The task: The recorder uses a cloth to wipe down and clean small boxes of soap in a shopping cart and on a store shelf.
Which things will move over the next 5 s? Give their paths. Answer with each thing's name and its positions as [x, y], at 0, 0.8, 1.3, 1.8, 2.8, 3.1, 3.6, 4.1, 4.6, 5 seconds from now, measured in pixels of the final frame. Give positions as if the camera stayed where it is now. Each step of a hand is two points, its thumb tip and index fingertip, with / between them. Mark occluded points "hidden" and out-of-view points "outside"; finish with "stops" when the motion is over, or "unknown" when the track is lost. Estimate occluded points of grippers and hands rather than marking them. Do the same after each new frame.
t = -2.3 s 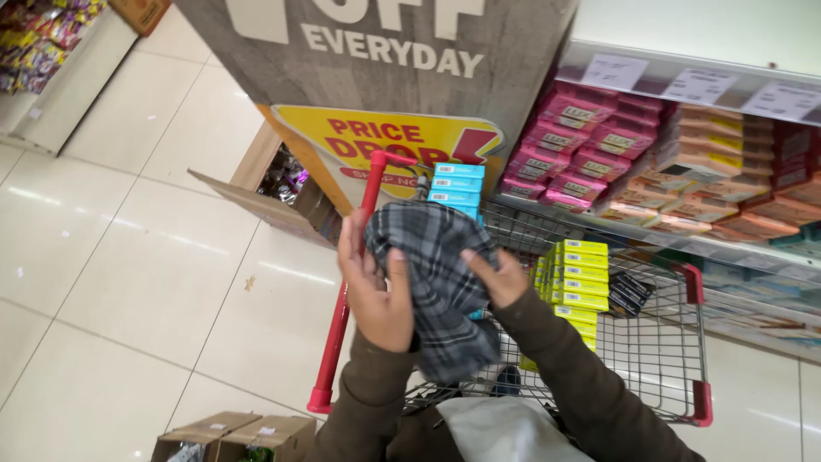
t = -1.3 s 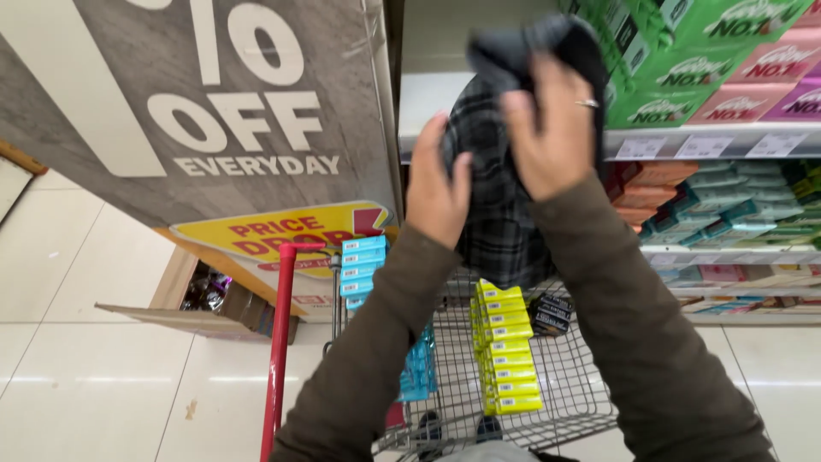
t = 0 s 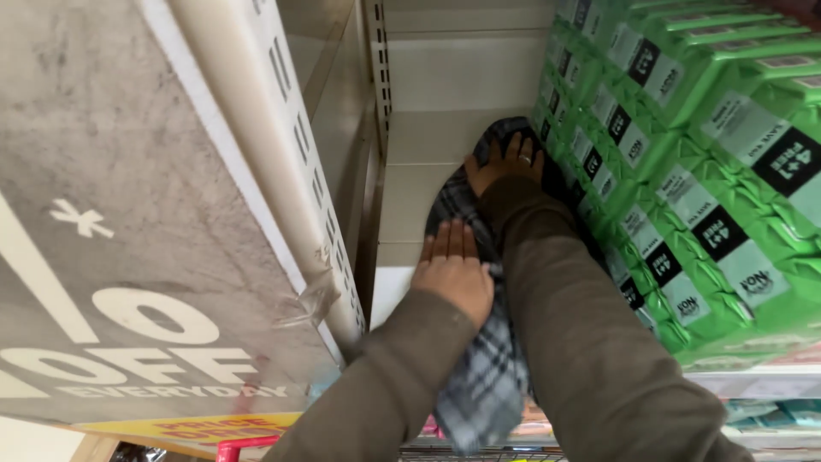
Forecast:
dark grey plaid cloth: [477, 276] [464, 228] [455, 231] [478, 302] [544, 389] [535, 359] [515, 295] [512, 242] [487, 220] [478, 214]
left hand: [484, 264]/[464, 228] [462, 240]/[445, 213] [469, 246]/[449, 224] [484, 348]/[462, 309] [536, 426]/[521, 383] [537, 390]/[515, 341] [519, 276]/[494, 233] [506, 224]/[476, 191] [496, 227]/[450, 203] [484, 217]/[448, 196]
right hand: [467, 156]/[496, 137] [428, 141]/[441, 121] [408, 179]/[405, 156] [404, 253]/[399, 216] [519, 279]/[543, 249] [511, 247]/[535, 218] [503, 171]/[522, 153] [496, 141]/[518, 130] [430, 147]/[438, 130] [426, 156]/[422, 140]

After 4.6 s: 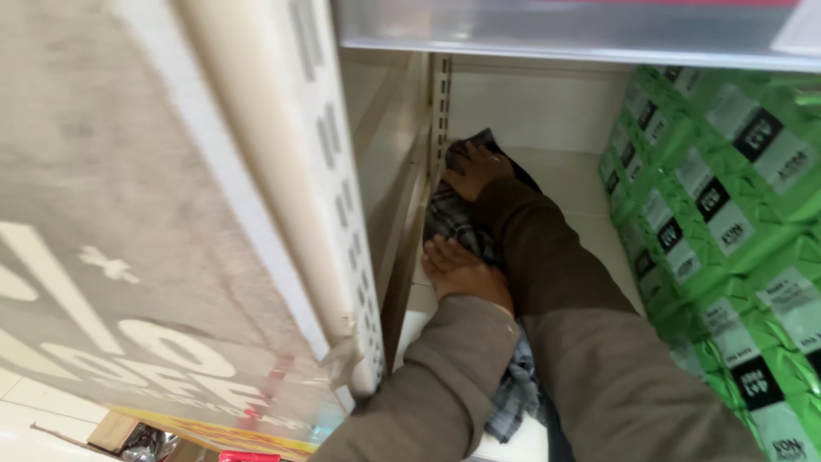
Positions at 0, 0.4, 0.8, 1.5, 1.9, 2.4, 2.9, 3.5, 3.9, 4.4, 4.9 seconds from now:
dark grey plaid cloth: [488, 257] [480, 247] [481, 296] [496, 408] outside [480, 449] outside [479, 461] outside [535, 440] [546, 451]
left hand: [491, 268]/[450, 236] [483, 255]/[451, 227] [483, 316]/[448, 268] [467, 453]/[467, 404] outside/[503, 451] [418, 457]/[430, 440] [407, 429]/[409, 410] [405, 434]/[410, 415] [397, 432]/[403, 414] [433, 428]/[429, 422] [546, 432]/[538, 387]
right hand: [444, 174]/[456, 155] [439, 181]/[439, 163] [416, 220]/[423, 187] [426, 337]/[425, 287] [538, 377]/[548, 348] [470, 433]/[473, 405] outside/[485, 447] [431, 429]/[428, 423] outside/[519, 433] [512, 316]/[547, 279] [516, 264]/[539, 231]

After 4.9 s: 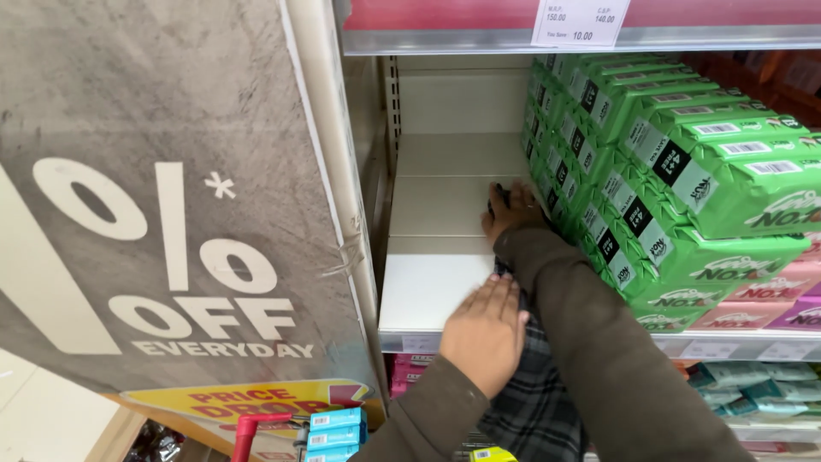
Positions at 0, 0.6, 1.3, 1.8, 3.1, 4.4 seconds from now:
dark grey plaid cloth: [532, 353] [502, 301] [487, 208] [447, 188] [486, 343] outside
left hand: [522, 314]/[512, 285] [511, 262]/[480, 220] [489, 224]/[476, 189] [462, 222]/[444, 187] [480, 363]/[484, 352] outside
right hand: [484, 213]/[499, 184] [467, 175]/[492, 157] [462, 128]/[480, 104] [410, 126]/[416, 101] [442, 282]/[418, 263] outside

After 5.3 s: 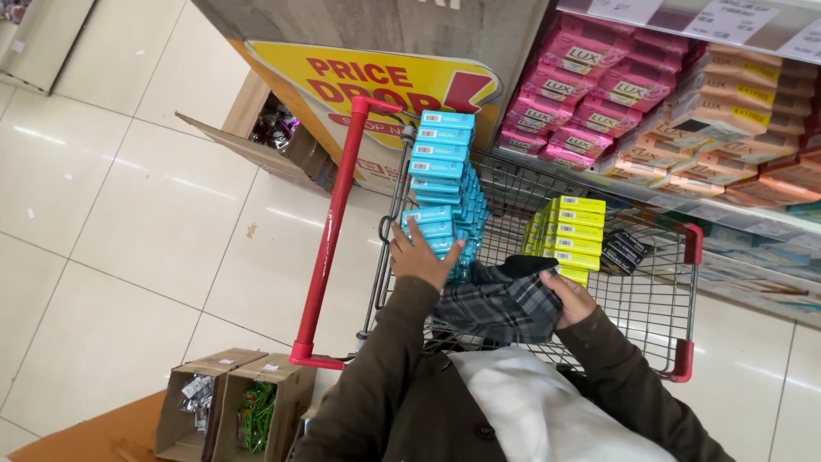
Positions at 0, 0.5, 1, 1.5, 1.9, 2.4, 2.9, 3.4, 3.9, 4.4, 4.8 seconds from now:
dark grey plaid cloth: [503, 303] [521, 270] [503, 274] [527, 251] [503, 295] [538, 260] [544, 282] [506, 269] [508, 271] [531, 295] [517, 288]
blue Cinthol soap multipack: [430, 232] [452, 256] [472, 260] [503, 308] [478, 288] [493, 260] [498, 263] [469, 298] [472, 298] [512, 326] [478, 278]
left hand: [460, 241]/[412, 216] [430, 252]/[462, 233] [457, 251]/[495, 238] [524, 309]/[505, 249] [455, 255]/[481, 253] [454, 243]/[481, 235] [474, 260]/[492, 242] [469, 268]/[495, 254] [450, 266]/[486, 258] [503, 299]/[508, 275] [454, 250]/[480, 246]
right hand: [545, 274]/[530, 263] [540, 316]/[518, 300] [498, 311]/[496, 261] [548, 260]/[529, 242] [523, 289]/[517, 251] [550, 264]/[542, 225] [544, 293]/[553, 249] [496, 317]/[485, 267] [508, 310]/[487, 254] [545, 270]/[525, 256] [529, 302]/[519, 259]

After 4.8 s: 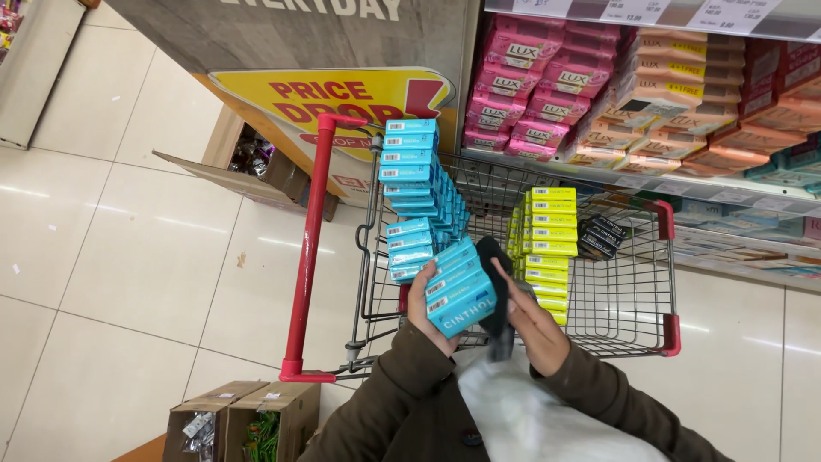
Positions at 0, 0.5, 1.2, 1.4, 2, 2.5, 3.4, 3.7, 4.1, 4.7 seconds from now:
dark grey plaid cloth: [496, 293] [528, 247] [471, 276] [488, 271] [513, 284] [480, 325] [509, 307] [512, 298] [518, 289] [490, 332]
blue Cinthol soap multipack: [459, 287] [501, 304] [435, 276] [472, 304] [490, 331] [457, 285] [471, 275] [475, 278] [488, 310] [483, 287]
left hand: [432, 263]/[458, 256] [484, 274]/[502, 272] [412, 242]/[455, 239] [447, 263]/[486, 268] [500, 346]/[484, 246] [418, 256]/[470, 249] [442, 246]/[476, 252] [450, 250]/[465, 258] [477, 271]/[501, 274] [451, 264]/[501, 269]
right hand: [509, 305]/[496, 265] [554, 261]/[519, 256] [481, 327]/[467, 300] [493, 281]/[482, 255] [521, 278]/[493, 263] [487, 323]/[462, 305] [511, 272]/[502, 254] [521, 267]/[514, 250] [514, 284]/[505, 260] [486, 344]/[469, 331]

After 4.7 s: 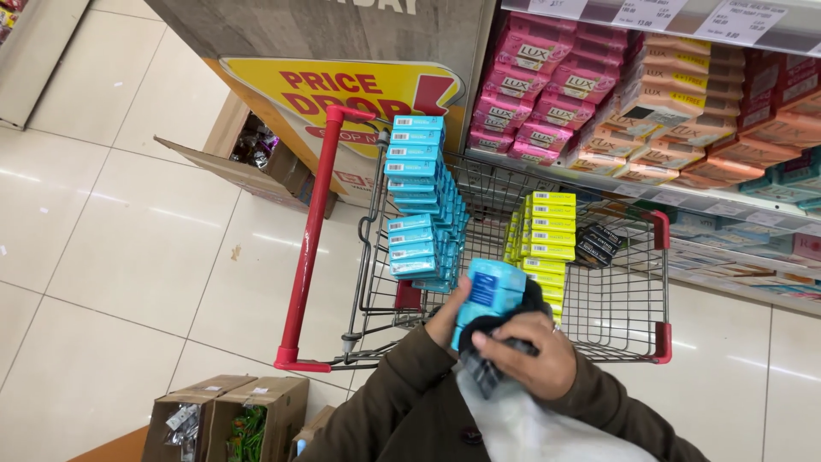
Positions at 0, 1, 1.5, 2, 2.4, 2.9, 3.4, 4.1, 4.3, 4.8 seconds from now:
dark grey plaid cloth: [498, 344] [535, 297] [479, 356] [531, 306] [529, 278] [499, 296] [535, 291] [517, 269] [488, 321] [519, 294]
blue Cinthol soap multipack: [490, 298] [505, 332] [467, 273] [476, 290] [486, 304] [482, 273] [494, 290] [487, 304] [471, 270] [477, 284]
left hand: [460, 273]/[509, 281] [509, 382]/[499, 273] [434, 280]/[480, 249] [435, 274]/[483, 259] [456, 284]/[484, 270] [458, 264]/[474, 259] [464, 278]/[493, 266] [467, 287]/[496, 277] [446, 256]/[486, 250] [449, 261]/[493, 259]
right hand: [492, 356]/[478, 342] [549, 312]/[526, 300] [481, 368]/[471, 333] [529, 295]/[531, 258] [540, 290]/[521, 247] [510, 307]/[505, 298] [539, 288]/[534, 268] [530, 283]/[516, 265] [506, 336]/[480, 325] [523, 278]/[515, 260]

